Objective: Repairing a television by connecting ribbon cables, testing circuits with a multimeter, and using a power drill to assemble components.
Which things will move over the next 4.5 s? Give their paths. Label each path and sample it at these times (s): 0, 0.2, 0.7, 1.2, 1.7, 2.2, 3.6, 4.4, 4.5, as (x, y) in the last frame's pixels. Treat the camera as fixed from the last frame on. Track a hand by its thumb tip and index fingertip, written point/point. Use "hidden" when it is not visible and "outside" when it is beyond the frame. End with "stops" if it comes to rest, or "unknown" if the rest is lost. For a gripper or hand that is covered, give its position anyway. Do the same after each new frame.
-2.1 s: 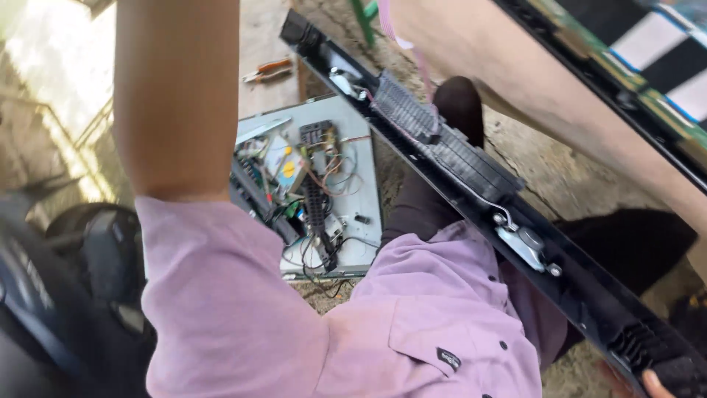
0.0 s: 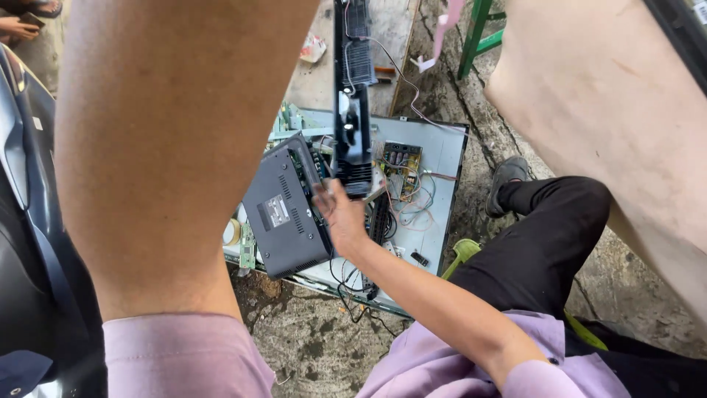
long black plastic speaker bar: (353, 83) (338, 65) stops
pink ribbon cable: hidden hidden (471, 171) (551, 272) outside outside outside outside outside
right hand: (334, 180)/(339, 182) (316, 200)/(311, 209) (608, 234)/(575, 215) outside outside outside outside outside outside

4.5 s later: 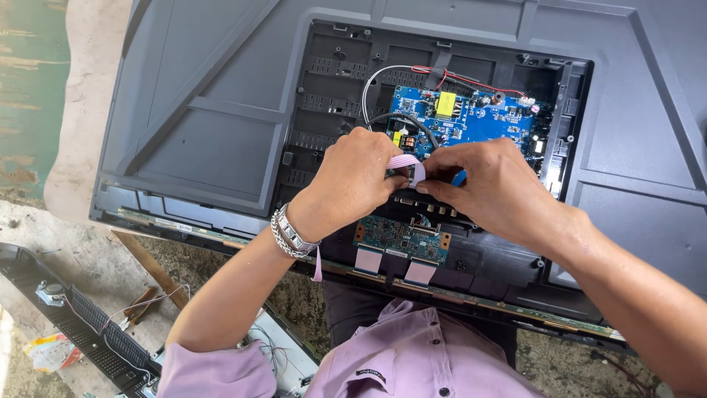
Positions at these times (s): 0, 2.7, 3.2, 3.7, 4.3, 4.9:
pink ribbon cable: (398, 163) (346, 167) stops
left hand: (404, 181)/(393, 177) (399, 266)/(394, 225) (374, 254)/(368, 220) (423, 278)/(428, 242) (420, 272)/(430, 243) (414, 274)/(426, 244)
right hand: (424, 186)/(415, 175) (485, 293)/(486, 263) unknown

